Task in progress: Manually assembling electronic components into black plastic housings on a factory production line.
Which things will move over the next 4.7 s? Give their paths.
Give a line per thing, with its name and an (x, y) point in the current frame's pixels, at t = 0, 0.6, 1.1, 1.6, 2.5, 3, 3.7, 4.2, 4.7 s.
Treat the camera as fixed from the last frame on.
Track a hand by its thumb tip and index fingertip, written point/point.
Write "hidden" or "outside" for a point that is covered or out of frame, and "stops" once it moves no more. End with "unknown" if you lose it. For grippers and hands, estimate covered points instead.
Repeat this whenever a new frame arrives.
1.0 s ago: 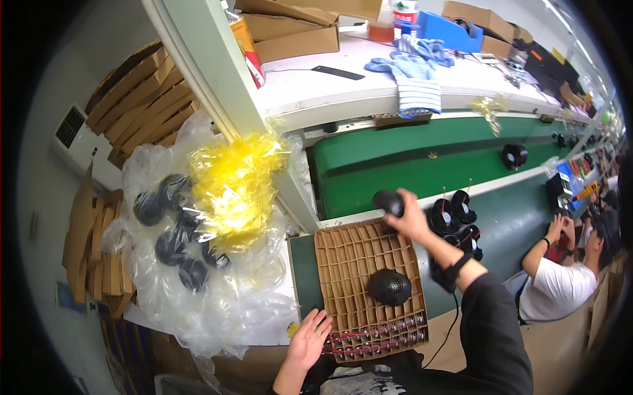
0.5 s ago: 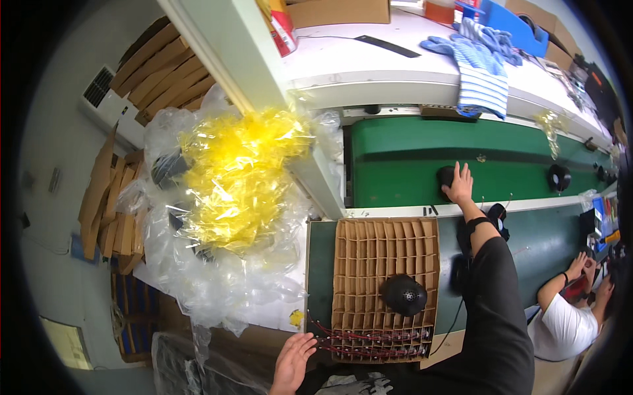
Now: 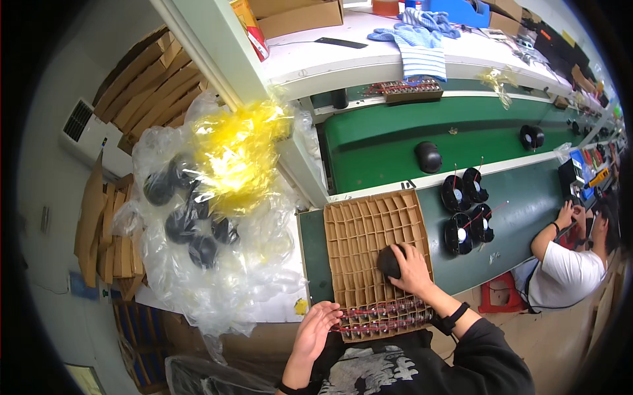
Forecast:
black plastic housing: (394, 262) (320, 331) (278, 320) (303, 328) (314, 329) (316, 338) (320, 343) (316, 320) (378, 339)
small silver speaker with red wire: (427, 299) (427, 299) (427, 299) (424, 300) (340, 345) (288, 354) (301, 355) (321, 341) (381, 349)
left hand: (318, 311)/(328, 304) (294, 307)/(342, 309) (253, 311)/(287, 300) (275, 317)/(311, 305) (288, 316)/(328, 306) (285, 325)/(328, 315) (293, 325)/(335, 315) (305, 306)/(337, 291) (377, 310)/(406, 316)
right hand: (388, 280)/(396, 247) (346, 333)/(358, 332) (434, 304)/(434, 296) (434, 300)/(434, 297) (364, 336)/(350, 312) (316, 354)/(307, 330) (322, 358)/(315, 334) (324, 344)/(322, 324) (391, 321)/(390, 306)

